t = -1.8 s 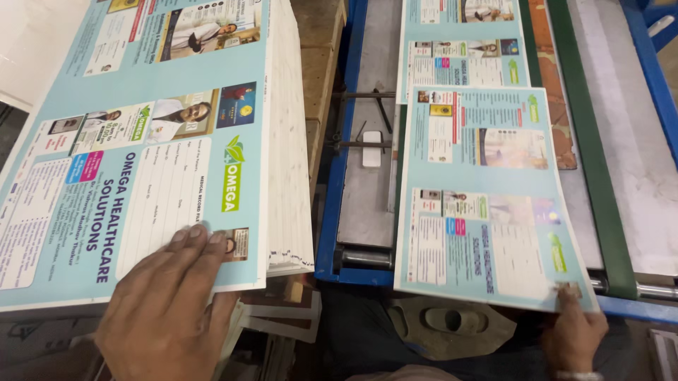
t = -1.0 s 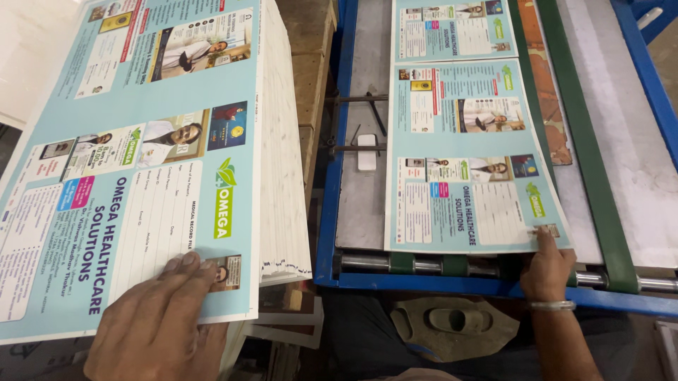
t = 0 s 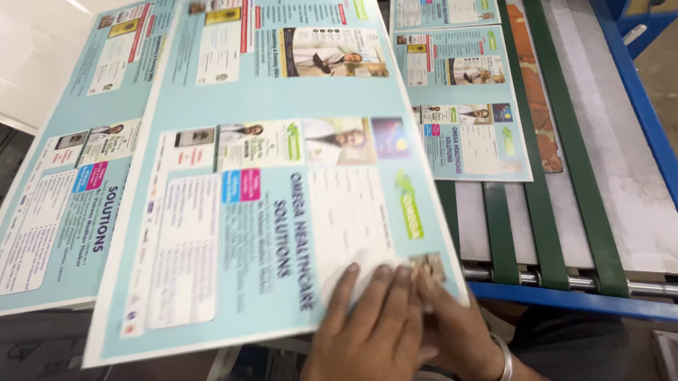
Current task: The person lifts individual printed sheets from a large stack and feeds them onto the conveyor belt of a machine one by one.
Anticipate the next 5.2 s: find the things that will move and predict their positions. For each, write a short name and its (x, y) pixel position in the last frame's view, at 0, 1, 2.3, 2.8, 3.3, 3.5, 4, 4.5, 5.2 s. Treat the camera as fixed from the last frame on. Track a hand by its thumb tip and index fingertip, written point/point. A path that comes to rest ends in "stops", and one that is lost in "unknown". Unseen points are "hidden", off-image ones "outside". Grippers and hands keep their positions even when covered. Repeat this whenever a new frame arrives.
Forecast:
light blue printed sheet: (270, 111) (470, 204) outside stops
light blue printed sheet: (104, 114) (154, 101) (149, 104) (144, 102) (208, 110) (283, 114) (465, 171) (461, 176) (457, 120)
light blue printed sheet: hidden hidden hidden hidden (48, 114) (48, 114) (144, 93) (156, 100) (151, 103)
left hand: (412, 346)/(396, 302) (223, 286)/(209, 247) (223, 293)/(206, 260) (222, 298)/(206, 254) (339, 282)/(325, 244) (433, 340)/(417, 292) (245, 270)/(212, 226) (234, 290)/(219, 251) (230, 286)/(213, 256)
right hand: (422, 269)/(397, 261) (553, 320)/(562, 309) (521, 251)/(507, 249) (512, 261)/(495, 256) (454, 287)/(418, 250) (451, 252)/(429, 237) (540, 257)/(542, 251) (534, 272)/(534, 269) (517, 191)/(513, 187)

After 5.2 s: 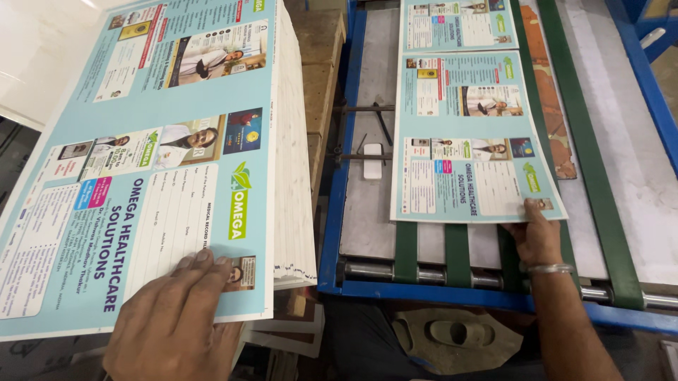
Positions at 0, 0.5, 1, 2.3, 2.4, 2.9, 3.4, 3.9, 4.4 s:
light blue printed sheet: (469, 130) (459, 20) (459, 20) (459, 20) (459, 20) (459, 20) (459, 20) hidden hidden
light blue printed sheet: (159, 114) (152, 113) (283, 111) (476, 163) (478, 154) (454, 36) stops
light blue printed sheet: hidden hidden (103, 111) (165, 108) (164, 109) (150, 114) (236, 128) (445, 143) (475, 199)
light blue printed sheet: hidden hidden hidden hidden hidden hidden (87, 125) (87, 125) (155, 111)
left hand: (235, 297)/(219, 268) (202, 325)/(203, 280) (409, 331)/(394, 287) (240, 306)/(224, 265) (239, 305)/(224, 267) (231, 312)/(222, 264) (374, 313)/(367, 270) (252, 304)/(219, 253) (226, 296)/(213, 257)
right hand: (529, 200)/(524, 196) (514, 212)/(499, 214) (425, 282)/(396, 265) (536, 250)/(553, 256) (533, 240)/(546, 245) (514, 247)/(497, 246) (443, 291)/(410, 259) (521, 240)/(527, 231) (551, 307)/(556, 297)

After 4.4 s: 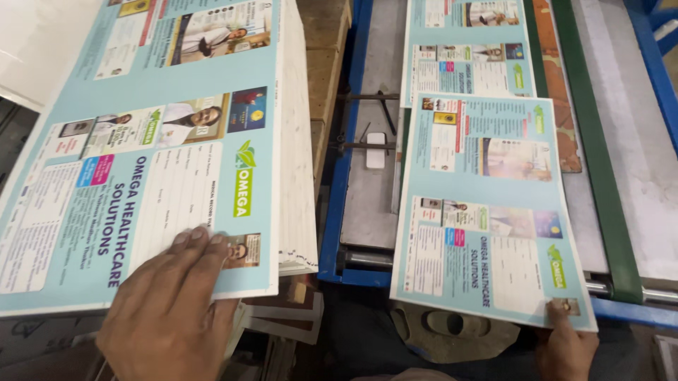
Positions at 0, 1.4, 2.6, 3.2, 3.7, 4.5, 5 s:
light blue printed sheet: (485, 194) (484, 30) (484, 30) (484, 30) (484, 30) (484, 30) hidden
light blue printed sheet: (161, 93) (159, 97) (487, 174) (473, 185) (481, 148) (473, 18) (473, 18)
light blue printed sheet: hidden (234, 239) (171, 87) (166, 92) (168, 92) (261, 99) (444, 121)
left hand: (231, 285)/(218, 246) (159, 286)/(166, 238) (238, 270)/(232, 229) (239, 276)/(227, 240) (237, 277)/(227, 248) (405, 311)/(395, 263) (257, 272)/(228, 222)
right hand: (554, 304)/(559, 294) (510, 248)/(491, 240) (554, 278)/(554, 273) (545, 289)/(545, 287) (538, 246)/(530, 243) (440, 273)/(409, 248) (531, 232)/(533, 223)

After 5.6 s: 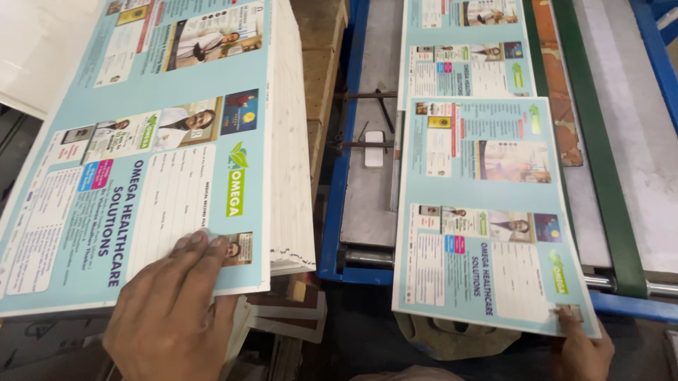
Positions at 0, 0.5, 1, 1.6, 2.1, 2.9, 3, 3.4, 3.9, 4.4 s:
light blue printed sheet: (482, 199) (480, 179) (470, 12) stops
light blue printed sheet: (157, 95) (157, 100) (143, 107) (215, 136) (458, 137) (479, 210) (486, 202) (517, 156) (621, 41) (621, 41)
light blue printed sheet: hidden hidden hidden (74, 118) (132, 94) (153, 97) (152, 98) (153, 115) (169, 111) (154, 118)
left hand: (228, 279)/(216, 246) (225, 292)/(213, 254) (226, 298)/(210, 260) (410, 320)/(393, 273) (249, 276)/(211, 233) (215, 306)/(204, 272) (217, 314)/(207, 276) (205, 302)/(212, 277) (194, 269)/(197, 246) (191, 286)/(177, 257)
right hand: (563, 308)/(567, 300) (554, 276)/(551, 272) (539, 249)/(528, 247) (461, 277)/(427, 245) (544, 235)/(552, 223) (559, 335)/(566, 325) (560, 332)/(567, 323) (553, 283)/(551, 281) (576, 276)/(568, 269) (582, 273)/(625, 263)

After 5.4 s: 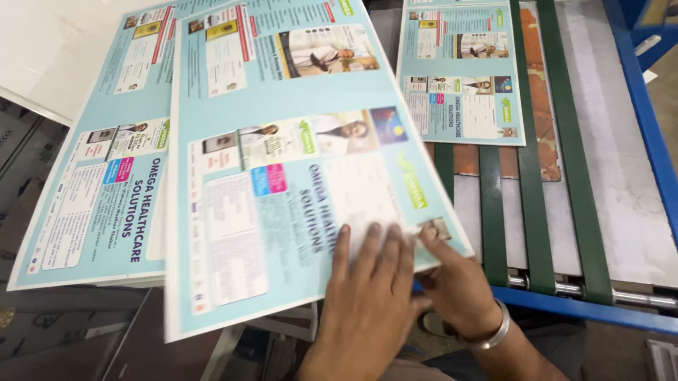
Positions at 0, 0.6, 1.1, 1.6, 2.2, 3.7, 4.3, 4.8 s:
light blue printed sheet: (291, 106) (468, 174) (463, 158) (449, 34) stops
light blue printed sheet: (127, 108) (174, 112) (177, 120) (175, 119) (266, 103) (458, 173) (456, 136) (431, 93)
light blue printed sheet: hidden hidden hidden hidden (120, 124) (178, 116) (176, 117) (173, 124)
left hand: (410, 298)/(391, 241) (254, 278)/(237, 241) (251, 297)/(232, 263) (246, 306)/(231, 268) (362, 281)/(354, 242) (253, 286)/(241, 249) (252, 292)/(239, 258) (234, 293)/(220, 248)
right hand: (434, 234)/(418, 217) (544, 266)/(547, 264) (532, 252)/(547, 260) (526, 234)/(520, 232) (438, 257)/(415, 234) (539, 286)/(536, 281) (530, 237)/(522, 237) (519, 266)/(508, 261)

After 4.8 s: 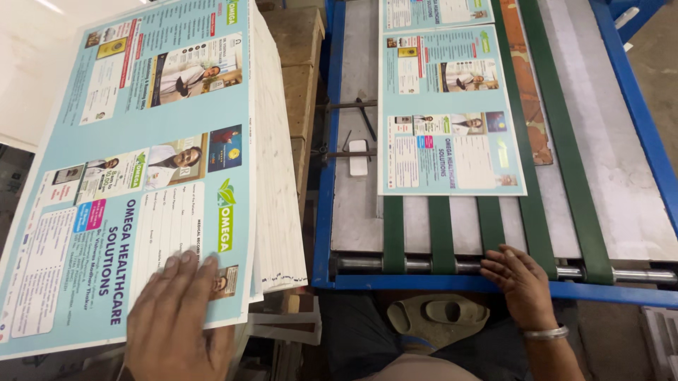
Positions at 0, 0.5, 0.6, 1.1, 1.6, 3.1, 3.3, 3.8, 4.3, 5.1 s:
light blue printed sheet: (143, 132) (196, 130) (240, 124) (425, 127) (462, 185) (428, 40) stops
light blue printed sheet: hidden (56, 143) (56, 143) (56, 143) (144, 127) (228, 119) (293, 104) (461, 158) (460, 196) (457, 139)
light blue printed sheet: hidden hidden hidden hidden hidden (79, 140) (79, 140) (146, 123) (153, 123) (154, 126)
left hand: (226, 305)/(208, 260) (332, 290)/(327, 249) (388, 311)/(369, 260) (260, 292)/(216, 242) (241, 295)/(222, 257) (366, 303)/(354, 258) (412, 352)/(386, 290) (248, 295)/(240, 247) (248, 298)/(224, 257) (247, 320)/(226, 267)
right hand: (511, 251)/(500, 247) (425, 271)/(394, 245) (414, 264)/(387, 245) (524, 218)/(520, 217) (545, 277)/(546, 271) (433, 290)/(403, 251) (438, 246)/(428, 227) (531, 240)/(535, 235) (526, 294)/(526, 294) (522, 233)/(510, 233)

